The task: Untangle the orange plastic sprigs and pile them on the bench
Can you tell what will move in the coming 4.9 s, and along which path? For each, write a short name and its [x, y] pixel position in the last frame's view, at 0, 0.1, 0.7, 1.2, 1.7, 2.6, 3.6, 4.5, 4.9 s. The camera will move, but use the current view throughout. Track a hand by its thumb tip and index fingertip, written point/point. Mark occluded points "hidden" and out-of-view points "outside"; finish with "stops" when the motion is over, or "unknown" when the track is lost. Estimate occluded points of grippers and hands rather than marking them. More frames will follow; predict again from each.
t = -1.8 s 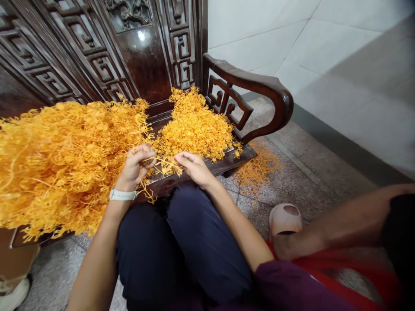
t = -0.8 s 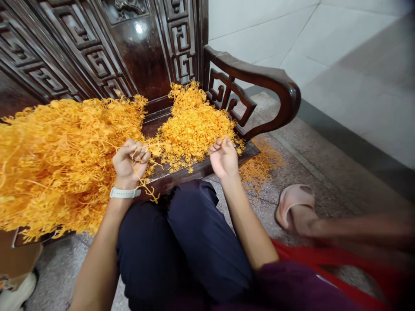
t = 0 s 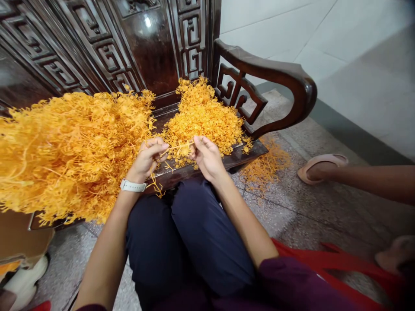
orange plastic sprig: [162, 154] [162, 154] [159, 149] [161, 147] [161, 146] [149, 158] [160, 135] [175, 149] [185, 157]
left hand: [170, 147]/[158, 154] [168, 147]/[156, 153] [167, 139]/[154, 150] [161, 139]/[148, 148] [165, 134]/[148, 145] [155, 131]/[144, 144] [149, 127]/[160, 127] [163, 150]/[171, 148] [188, 172]/[184, 160]
right hand: [194, 136]/[194, 144] [193, 137]/[197, 145] [186, 142]/[181, 141] [190, 141]/[187, 152] [193, 136]/[190, 150] [215, 142]/[212, 155] [167, 185]/[162, 183] [188, 147]/[188, 150] [213, 132]/[216, 149]

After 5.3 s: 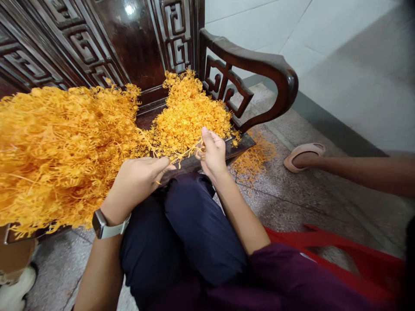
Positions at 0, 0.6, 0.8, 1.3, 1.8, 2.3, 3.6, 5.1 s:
orange plastic sprig: [178, 159] [169, 166] [163, 161] [169, 167] [168, 170] [161, 172] hidden hidden
left hand: [172, 169]/[161, 176] [156, 171]/[151, 177] [153, 171]/[151, 175] [164, 177]/[160, 182] [166, 180]/[162, 187] [153, 176]/[153, 174] [167, 180]/[162, 154] [170, 144]/[172, 130]
right hand: [203, 123]/[206, 140] [197, 123]/[198, 126] [194, 126]/[189, 137] [193, 130]/[199, 147] [226, 123]/[223, 140] [224, 99]/[209, 117] unknown

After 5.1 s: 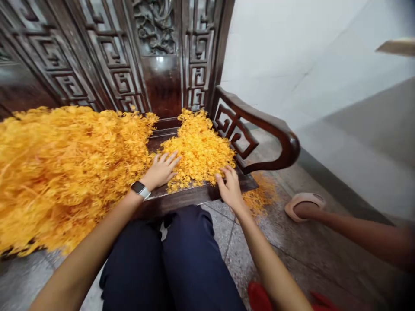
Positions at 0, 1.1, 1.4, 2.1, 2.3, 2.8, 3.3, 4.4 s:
tangled bunch of orange plastic sprigs: [195, 123] [190, 123] [190, 123] [186, 121] [184, 122] [176, 114] [169, 102] [168, 84]
left hand: [176, 172]/[180, 159] [178, 141]/[177, 139] [180, 140]/[180, 138] [184, 144]/[185, 137] [187, 147]/[191, 142] [183, 136]/[185, 137] [194, 140]/[194, 140] [184, 136]/[184, 134]
right hand: [216, 175]/[217, 169] [199, 130]/[201, 125] [198, 114]/[198, 115] [192, 101]/[192, 107] [191, 103]/[190, 108] [195, 82]/[188, 97] [198, 71]/[188, 89] [208, 52]/[192, 73]

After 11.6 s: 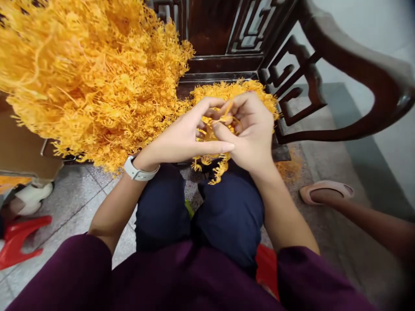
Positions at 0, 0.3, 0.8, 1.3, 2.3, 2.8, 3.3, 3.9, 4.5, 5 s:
orange plastic sprig: [214, 143] [206, 138] [205, 121] [206, 142] [221, 127] [179, 112] [193, 112] [211, 113] [210, 96] [232, 107]
left hand: [235, 145]/[232, 111] [217, 120]/[215, 115] [200, 100]/[197, 111] [213, 131]/[198, 130] [219, 134]/[221, 117] [174, 109]/[174, 102] unknown
right hand: [223, 116]/[245, 112] [215, 111]/[229, 104] [215, 121]/[217, 114] [255, 112]/[276, 100] [234, 122]/[234, 113] [211, 152]/[213, 150] [289, 97]/[283, 94] [220, 105]/[218, 108] [226, 117]/[224, 122] [245, 108]/[236, 118]

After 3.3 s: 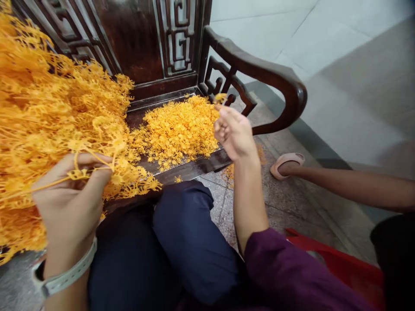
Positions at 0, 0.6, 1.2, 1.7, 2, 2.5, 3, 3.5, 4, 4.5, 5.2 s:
orange plastic sprig: [136, 160] [155, 155] [148, 139] [176, 142] [174, 158] [183, 152] [148, 145] [151, 147] [156, 153] [126, 150] [144, 150]
right hand: [223, 118]/[219, 113] [158, 150]/[161, 148] [173, 154]/[175, 158] [186, 143]/[184, 151] [193, 143]/[194, 146] [206, 139]/[208, 149] [224, 149]/[217, 152] [183, 157]/[177, 149] [176, 162]/[182, 171] [215, 143]/[209, 154] [203, 82]/[208, 80]

